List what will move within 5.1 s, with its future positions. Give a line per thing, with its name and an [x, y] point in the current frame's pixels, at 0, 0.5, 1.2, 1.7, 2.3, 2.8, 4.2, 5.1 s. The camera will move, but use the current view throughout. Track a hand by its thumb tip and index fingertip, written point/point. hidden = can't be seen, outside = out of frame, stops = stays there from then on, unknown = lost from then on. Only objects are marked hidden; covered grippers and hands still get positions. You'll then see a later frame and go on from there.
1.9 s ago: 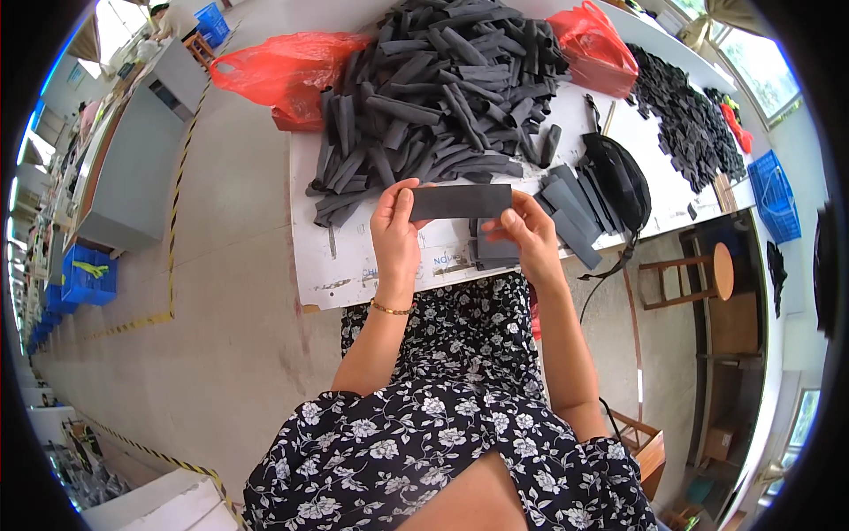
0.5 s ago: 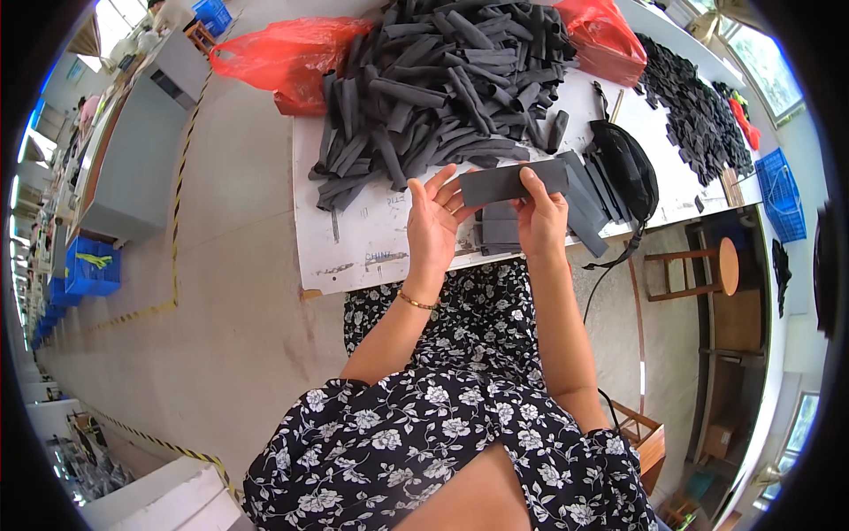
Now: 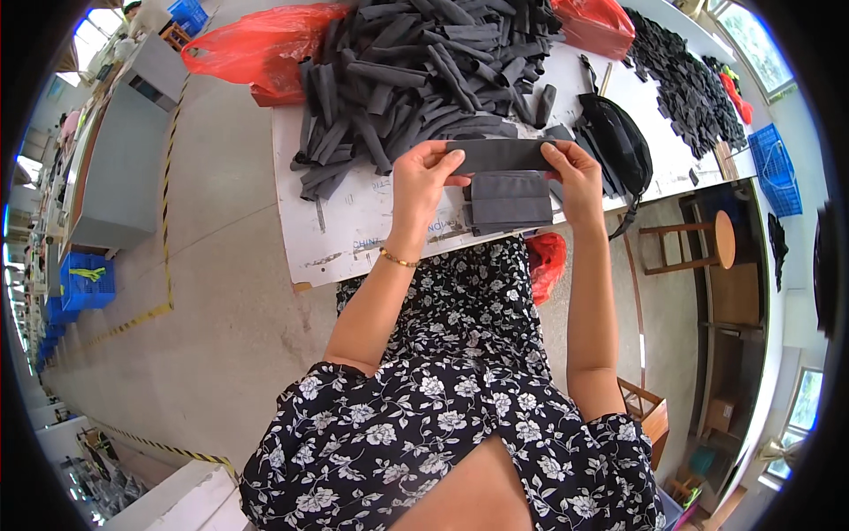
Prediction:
dark gray fabric sleeve: [501, 155] [510, 183] [500, 185] stops
dark gray fabric sleeve: hidden hidden [359, 145] [353, 150] [411, 147] [399, 154] [399, 152] [417, 150]
flat black insert strip: hidden hidden hidden [569, 193] [476, 157] [487, 174] [474, 175] hidden
left hand: [460, 151]/[460, 149] [476, 187]/[463, 178] [373, 147]/[365, 154] [350, 148]/[366, 147] [422, 148]/[431, 141] [407, 136]/[408, 141] [433, 139]/[457, 131] [423, 132]/[449, 121]
right hand: [547, 145]/[542, 146] [533, 180]/[544, 176] [561, 202]/[573, 189] [580, 185]/[577, 179] [476, 178]/[470, 144] [488, 189]/[484, 163] [481, 200]/[482, 176] [483, 177]/[479, 164]

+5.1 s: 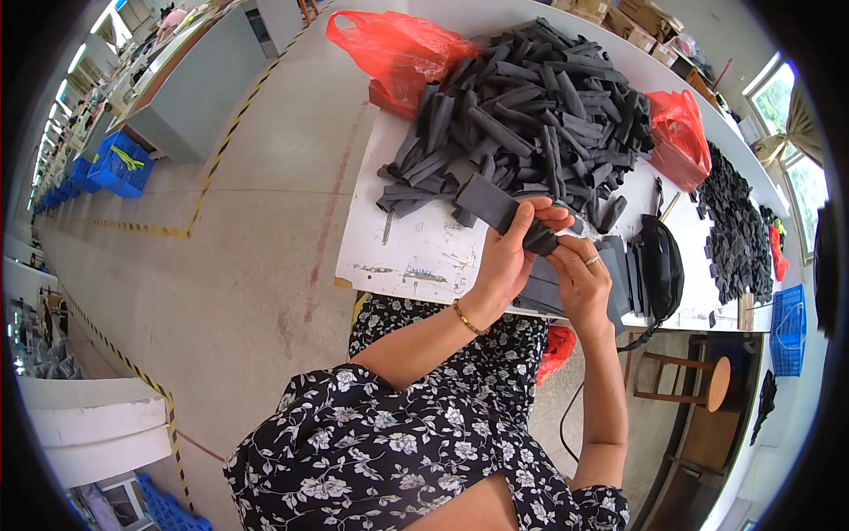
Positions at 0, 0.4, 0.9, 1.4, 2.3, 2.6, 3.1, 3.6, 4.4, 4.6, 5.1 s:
dark gray fabric sleeve: [504, 212] [505, 214] [518, 220] [510, 220] [525, 226] [525, 222] [555, 229] [563, 272] stops
dark gray fabric sleeve: [493, 184] [493, 184] [493, 184] [493, 184] [493, 184] [493, 184] [493, 184] [493, 184] [480, 195] [500, 209] [520, 222]
flat black insert strip: hidden hidden hidden hidden hidden hidden hidden hidden hidden [637, 270] [542, 239]
left hand: [525, 203]/[547, 203] [519, 197]/[544, 195] [491, 202]/[508, 179] [460, 190]/[464, 179] [468, 190]/[479, 185] [461, 182]/[478, 177] [517, 201]/[518, 197] [478, 199]/[467, 201] [473, 187]/[477, 188] [491, 198]/[496, 196] [527, 223]/[532, 216]
right hand: [552, 260]/[556, 249] [548, 251]/[553, 246] [559, 238]/[566, 235] [551, 243]/[558, 238] [543, 233]/[540, 226] [570, 232]/[561, 228] [590, 238]/[586, 235] [609, 279]/[614, 277] [602, 311]/[601, 311] [642, 280]/[641, 269] [547, 262]/[550, 234]

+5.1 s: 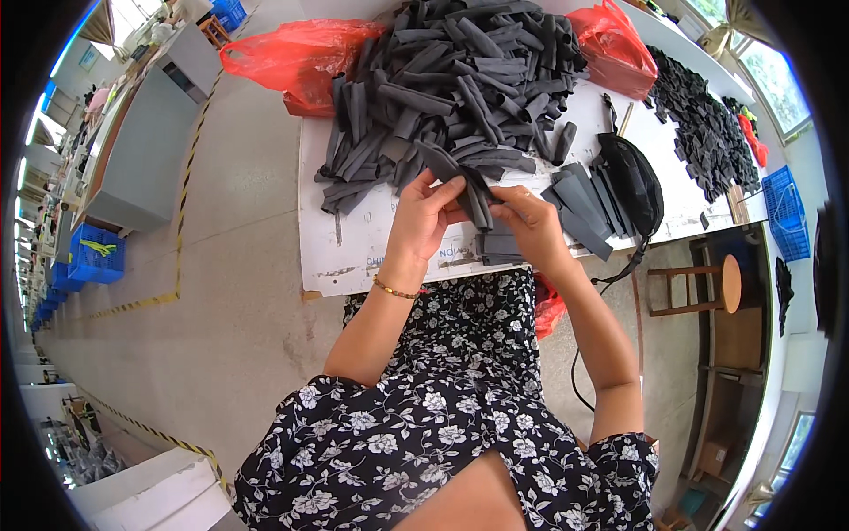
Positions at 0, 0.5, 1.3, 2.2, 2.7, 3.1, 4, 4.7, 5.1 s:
dark gray fabric sleeve: [452, 181] [431, 168] [438, 169] [412, 175] [424, 176] [430, 179] [435, 179] [442, 192] [463, 202]
flat black insert strip: [483, 190] [519, 186] [520, 189] [483, 198] hidden hidden hidden hidden hidden
left hand: [460, 180]/[465, 171] [430, 161]/[440, 159] [443, 168]/[439, 158] [456, 170]/[479, 167] [441, 160]/[464, 153] [435, 160]/[462, 152] [446, 164]/[471, 157] [389, 183]/[394, 169] [408, 186]/[416, 179]
right hand: [496, 212]/[490, 182] [515, 212]/[521, 181] [508, 204]/[503, 179] [485, 222]/[487, 202] [497, 216]/[498, 201] [495, 213]/[497, 206] [496, 212]/[497, 204] [495, 198]/[501, 188] [513, 209]/[517, 204]

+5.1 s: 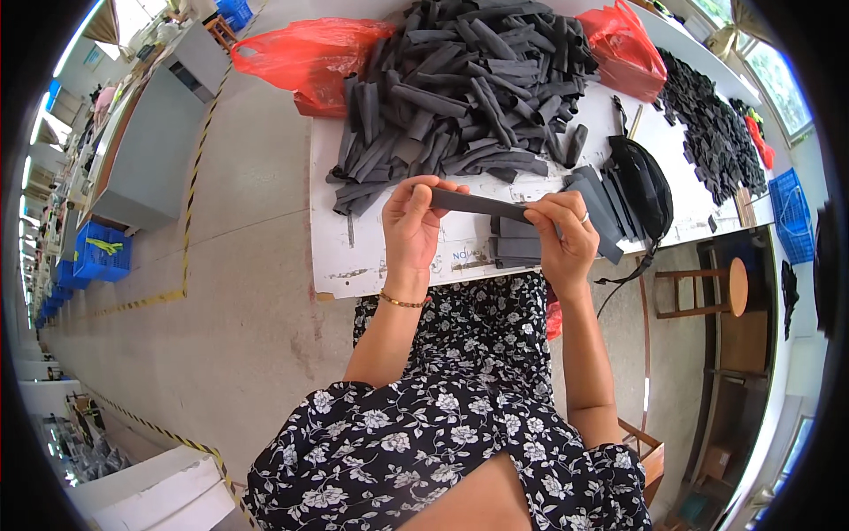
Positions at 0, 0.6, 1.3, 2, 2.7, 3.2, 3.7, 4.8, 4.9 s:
dark gray fabric sleeve: [478, 204] [531, 238] [519, 232] stops
dark gray fabric sleeve: [576, 145] [576, 145] [576, 145] [559, 172] [531, 177] [459, 174] stops
flat black insert strip: [606, 244] hidden hidden [586, 234] [570, 175] [537, 181] [530, 215] [545, 204] [549, 204]
left hand: [425, 189]/[432, 181] [512, 231]/[507, 229] [537, 155]/[533, 159] [575, 198]/[563, 178] [544, 170]/[543, 154] [455, 160]/[462, 156] [465, 165]/[461, 164] [472, 169]/[462, 163] [475, 169]/[467, 164]
right hand: [529, 213]/[534, 207] [565, 238]/[575, 238] [569, 169]/[569, 165] [587, 244]/[588, 238] [570, 196]/[571, 187] [544, 203]/[546, 174] [545, 230]/[528, 210] [543, 218]/[531, 192] [547, 219]/[533, 194]

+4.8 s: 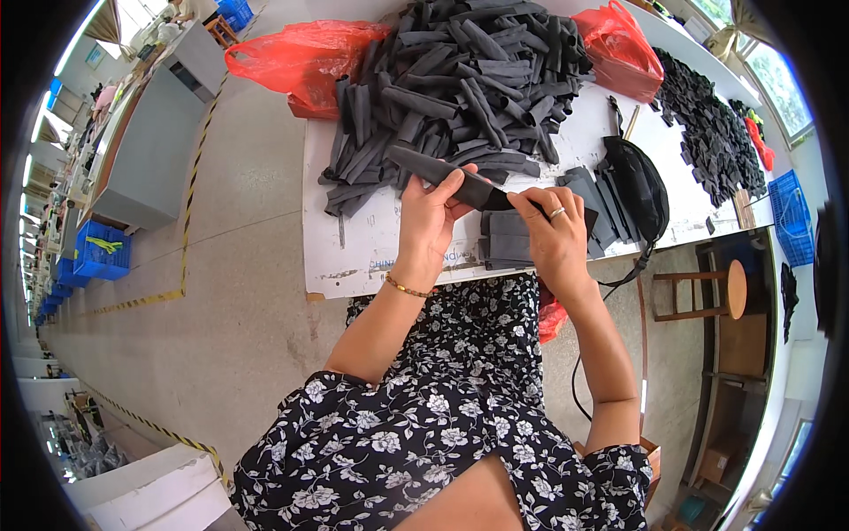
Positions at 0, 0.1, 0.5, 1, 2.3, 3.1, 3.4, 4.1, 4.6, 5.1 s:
dark gray fabric sleeve: [440, 175] [446, 177] [444, 177] [436, 171] [436, 184] [456, 185] [462, 188] [465, 191] [463, 196] [459, 206]
left hand: [459, 171]/[450, 165] [463, 171]/[455, 166] [464, 175]/[448, 162] [460, 170]/[439, 154] [470, 173]/[495, 168] [413, 170]/[417, 162] [419, 176]/[426, 163] [408, 171]/[416, 159] [401, 173]/[409, 164] [392, 185]/[401, 174]
right hand: [531, 221]/[518, 194] [534, 221]/[520, 196] [527, 223]/[516, 196] [527, 220]/[517, 188] [498, 222]/[500, 212] [513, 218]/[518, 209] [519, 216]/[520, 204] [514, 191]/[519, 183] [506, 217]/[509, 198] [519, 226]/[521, 213]

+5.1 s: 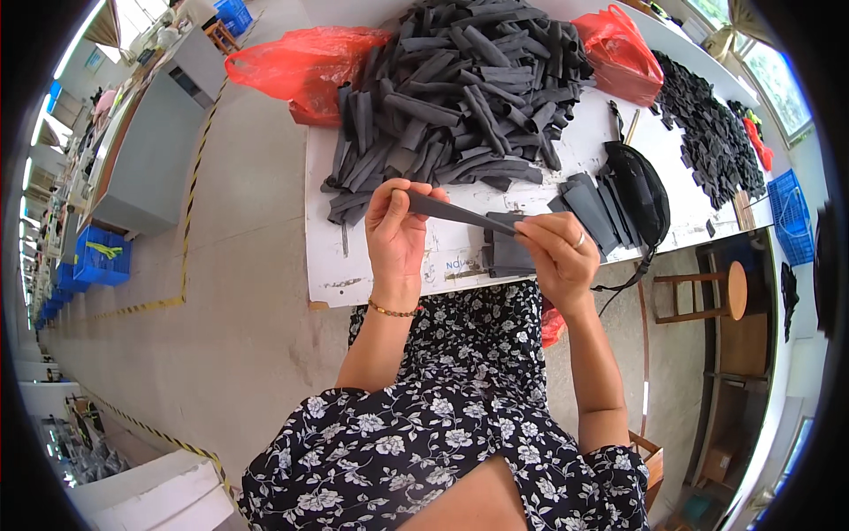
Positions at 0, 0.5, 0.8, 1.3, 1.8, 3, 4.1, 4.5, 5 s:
dark gray fabric sleeve: [462, 215] [532, 229] [522, 230] [522, 230] [522, 230] [522, 230] hidden hidden hidden
dark gray fabric sleeve: [421, 110] [421, 110] [421, 110] [423, 111] [408, 133] [436, 180] [432, 189] [445, 197] [440, 195]
flat black insert strip: hidden hidden [582, 200] [583, 204] [578, 205] [504, 206] [512, 217] hidden hidden
left hand: [394, 194]/[403, 183] [366, 181]/[365, 172] [407, 179]/[404, 176] [410, 101]/[404, 121] [407, 135]/[408, 132] [444, 172]/[447, 168] [460, 179]/[479, 176] [433, 170]/[456, 162] [453, 180]/[477, 176]
right hand: [522, 233]/[523, 221] [570, 222]/[568, 224] [582, 223]/[588, 218] [584, 221]/[596, 207] [588, 215]/[587, 208] [519, 219]/[516, 204] [504, 237]/[508, 220] [505, 232]/[506, 222] [501, 224]/[503, 216]

